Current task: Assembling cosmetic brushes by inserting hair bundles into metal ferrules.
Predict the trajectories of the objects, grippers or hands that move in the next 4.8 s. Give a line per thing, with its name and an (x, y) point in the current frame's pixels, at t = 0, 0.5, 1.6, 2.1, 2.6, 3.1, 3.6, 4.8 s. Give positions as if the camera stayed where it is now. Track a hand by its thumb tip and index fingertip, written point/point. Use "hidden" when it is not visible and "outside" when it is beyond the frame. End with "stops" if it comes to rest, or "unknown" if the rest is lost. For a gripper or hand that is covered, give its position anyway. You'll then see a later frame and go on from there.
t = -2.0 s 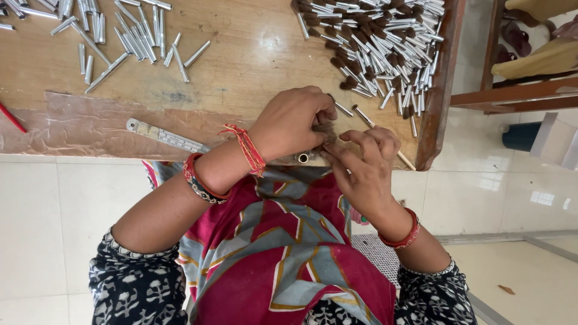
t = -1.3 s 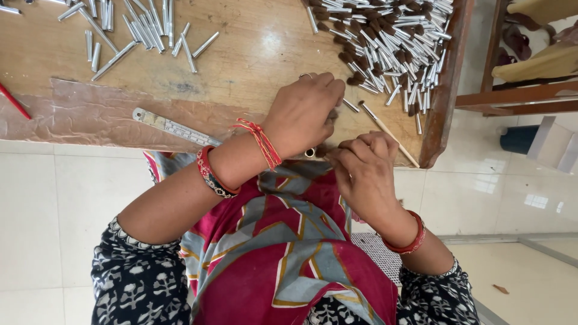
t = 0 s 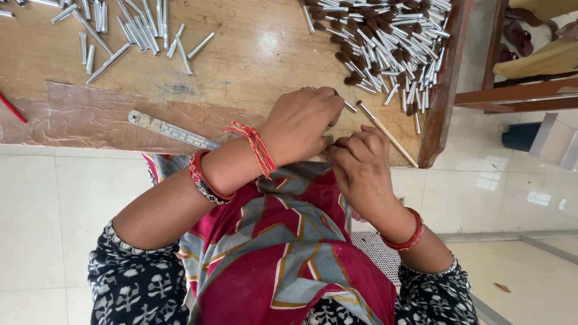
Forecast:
small tuft of brown hair: (328, 149) (319, 152) (310, 181) (322, 153) (317, 153) (313, 160) (313, 151) (316, 149)
left hand: (322, 138)/(328, 119) (308, 129)/(302, 115) (310, 183)/(308, 185) (302, 160)/(306, 142) (303, 162)/(311, 148) (299, 168)/(302, 124) (295, 165)/(294, 124) (307, 157)/(305, 144)
right hand: (330, 157)/(327, 151) (329, 165)/(321, 150) (314, 188)/(313, 175) (331, 159)/(329, 151) (322, 164)/(319, 144) (317, 175)/(317, 152) (316, 158)/(313, 141) (321, 163)/(318, 140)

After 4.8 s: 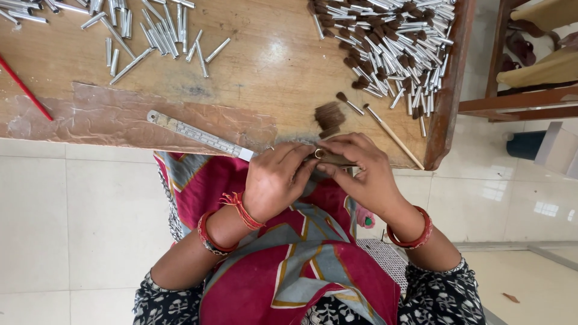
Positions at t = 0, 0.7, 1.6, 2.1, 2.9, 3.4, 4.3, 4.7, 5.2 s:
small tuft of brown hair: (321, 154) (322, 156) (327, 180) (318, 186) (328, 176) (329, 175) (329, 176) (335, 163) (328, 181)
silver metal ferrule: hidden hidden hidden hidden hidden outside (157, 56) (342, 202) (320, 183)
left hand: (312, 162)/(309, 149) (317, 172)/(308, 149) (310, 182)/(313, 182) (315, 192)/(316, 193) (166, 22)/(166, 20) (191, 29)/(187, 32) (174, 46)/(164, 46) (337, 221)/(335, 210) (307, 174)/(306, 169)
right hand: (325, 168)/(322, 145) (331, 158)/(328, 150) (352, 181)/(349, 174) (328, 195)/(321, 180) (336, 181)/(335, 174) (340, 180)/(337, 172) (341, 179)/(339, 173) (347, 165)/(347, 158) (336, 188)/(336, 181)

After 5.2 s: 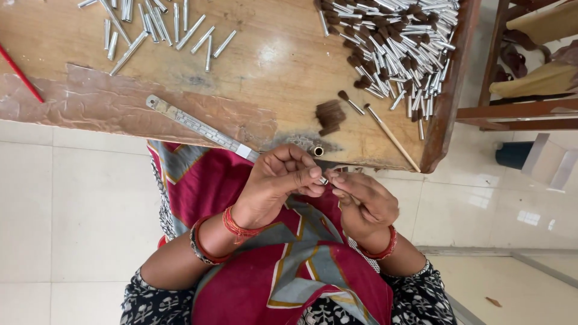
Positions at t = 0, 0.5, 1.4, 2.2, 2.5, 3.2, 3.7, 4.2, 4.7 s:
small tuft of brown hair: (331, 179) (327, 183) (329, 181) (330, 183) (334, 183) hidden hidden (294, 137) (297, 135)
silver metal ferrule: (322, 181) (323, 185) (322, 179) (323, 183) (326, 181) (326, 179) (299, 142) (305, 145) (307, 146)
wooden-handled pushing stick: (393, 138) (393, 138) (393, 138) (393, 138) (393, 138) (393, 138) (391, 127) (353, 173) (353, 179)
left hand: (310, 171)/(309, 165) (312, 176)/(313, 171) (312, 174)/(309, 168) (310, 175)/(309, 169) (311, 178)/(309, 170) (315, 181)/(310, 174) (298, 145)/(298, 137) (303, 147)/(302, 138) (306, 152)/(305, 141)
right hand: (338, 186)/(339, 179) (331, 185)/(335, 177) (339, 189)/(330, 171) (336, 191)/(335, 174) (333, 189)/(338, 172) (327, 188)/(336, 166) (386, 133)/(392, 118) (342, 172)/(341, 161) (342, 173)/(340, 162)

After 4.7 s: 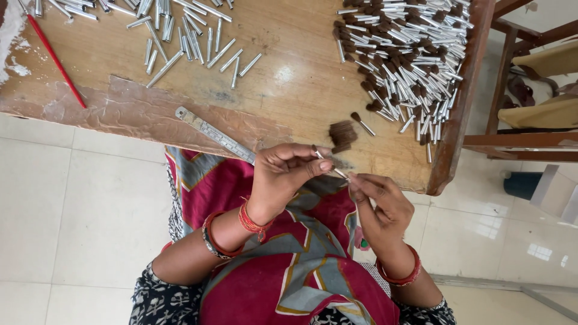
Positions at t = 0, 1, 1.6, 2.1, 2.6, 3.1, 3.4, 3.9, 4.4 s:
brass shaping cup: (334, 165) (334, 165) (334, 165) (334, 165) (334, 165) (334, 165) (334, 165) (324, 155) (299, 118)
large bundle of brown hair: (342, 135) (342, 135) (342, 135) (342, 135) (342, 135) (342, 135) (342, 135) (343, 137) (351, 152)
small tuft of brown hair: (314, 148) hidden (339, 175) (296, 186) (272, 169) (286, 167) hidden hidden hidden
silver metal ferrule: (323, 159) (337, 177) (335, 180) (304, 185) (281, 174) (296, 173) (400, 117) hidden hidden
wooden-handled pushing stick: (365, 193) (410, 156) stops
left hand: (322, 164)/(321, 155) (335, 184)/(334, 175) (328, 188)/(326, 170) (282, 197)/(283, 192) (241, 171)/(251, 151) (264, 177)/(258, 154) (292, 172)/(288, 154) (321, 161)/(329, 147) (344, 172)/(341, 135)
right hand: (354, 186)/(353, 176) (341, 179)/(345, 173) (336, 187)/(341, 180) (311, 192)/(310, 180) (287, 182)/(284, 170) (302, 182)/(301, 170) (396, 120)/(402, 106) (347, 152)/(342, 122) (350, 166)/(355, 139)

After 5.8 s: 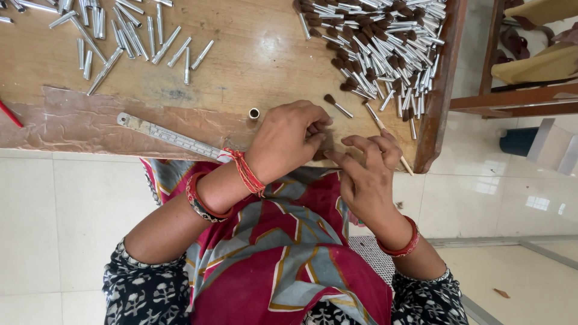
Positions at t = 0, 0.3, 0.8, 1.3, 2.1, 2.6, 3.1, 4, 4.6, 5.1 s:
brass shaping cup: (254, 114) (254, 114) (254, 114) (254, 114) (254, 114) (254, 114) (258, 119) (303, 175) (305, 179) (302, 163)
large bundle of brown hair: (323, 142) (322, 138) (326, 136) (315, 125) stops
small tuft of brown hair: hidden (324, 158) (324, 163) (317, 158) (319, 177) (315, 185) (318, 171) (310, 173) (309, 178) (305, 162)
left hand: (317, 137)/(322, 127) (320, 143)/(325, 122) (322, 150)/(325, 121) (306, 146)/(301, 126) (312, 182)/(311, 179) (311, 189)/(317, 189) (258, 129)/(253, 110) (293, 182)/(295, 169) (297, 191)/(292, 152) (290, 180)/(286, 140)
right hand: (348, 168)/(328, 155) (333, 164)/(327, 155) (332, 167)/(329, 161) (329, 168)/(323, 158) (324, 184)/(324, 177) (328, 189)/(322, 181) (323, 175)/(324, 167) (308, 187)/(314, 159) (314, 195)/(315, 165) (311, 166)/(308, 151)

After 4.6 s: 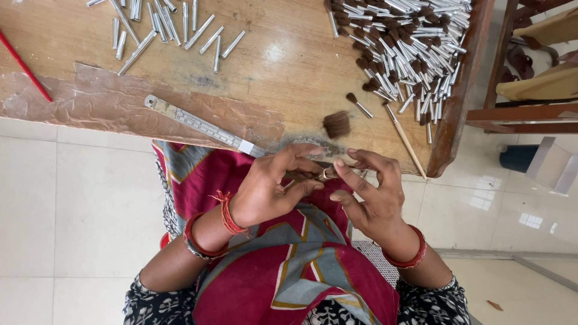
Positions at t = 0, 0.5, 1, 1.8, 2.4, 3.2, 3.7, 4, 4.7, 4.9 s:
brass shaping cup: (326, 174) (323, 158) (328, 157) (325, 155) stops
small tuft of brown hair: (330, 173) (326, 158) (328, 157) (326, 155) (329, 155) (337, 178) (323, 182) (323, 184) (336, 176) (336, 175)
left hand: (315, 185)/(316, 147) (310, 174)/(312, 134) (327, 170)/(318, 150) (313, 164)/(315, 150) (323, 177)/(314, 157) (322, 181)/(324, 180) (322, 187)/(320, 186) (320, 188)/(321, 188) (206, 10)/(193, 6) (224, 13)/outside
right hand: (330, 191)/(337, 162) (329, 163)/(328, 148) (332, 164)/(329, 145) (324, 167)/(325, 143) (346, 164)/(344, 159) (363, 180)/(360, 173) (331, 195)/(331, 177) (333, 191)/(328, 181) (345, 181)/(345, 173) (345, 181)/(345, 173)

